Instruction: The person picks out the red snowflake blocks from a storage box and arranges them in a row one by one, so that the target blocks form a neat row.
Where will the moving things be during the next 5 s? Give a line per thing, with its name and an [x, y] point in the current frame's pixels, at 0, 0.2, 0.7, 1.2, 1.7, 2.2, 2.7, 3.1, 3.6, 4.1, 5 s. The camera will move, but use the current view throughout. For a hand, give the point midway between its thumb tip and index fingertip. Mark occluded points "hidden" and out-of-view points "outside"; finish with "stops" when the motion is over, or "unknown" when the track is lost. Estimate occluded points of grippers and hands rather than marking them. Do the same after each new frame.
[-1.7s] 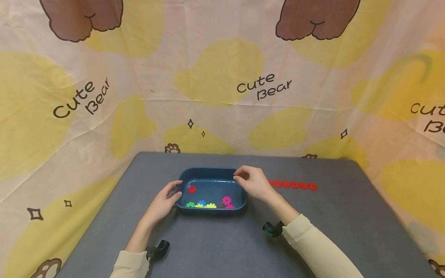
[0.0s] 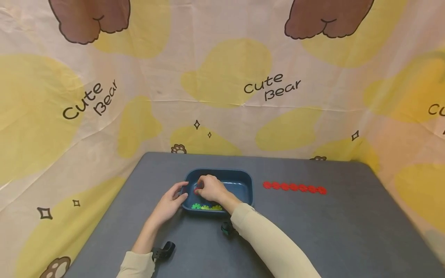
red snowflake block: [197, 190] [197, 191] [199, 193] [203, 191] [209, 190] [221, 192] [248, 196] [273, 197] [299, 199] [322, 192] [333, 190]
right hand: [193, 190] [193, 192] [195, 193] [198, 193] [204, 192] [218, 194] [244, 199] [271, 200] [297, 201] [319, 194] [331, 191]

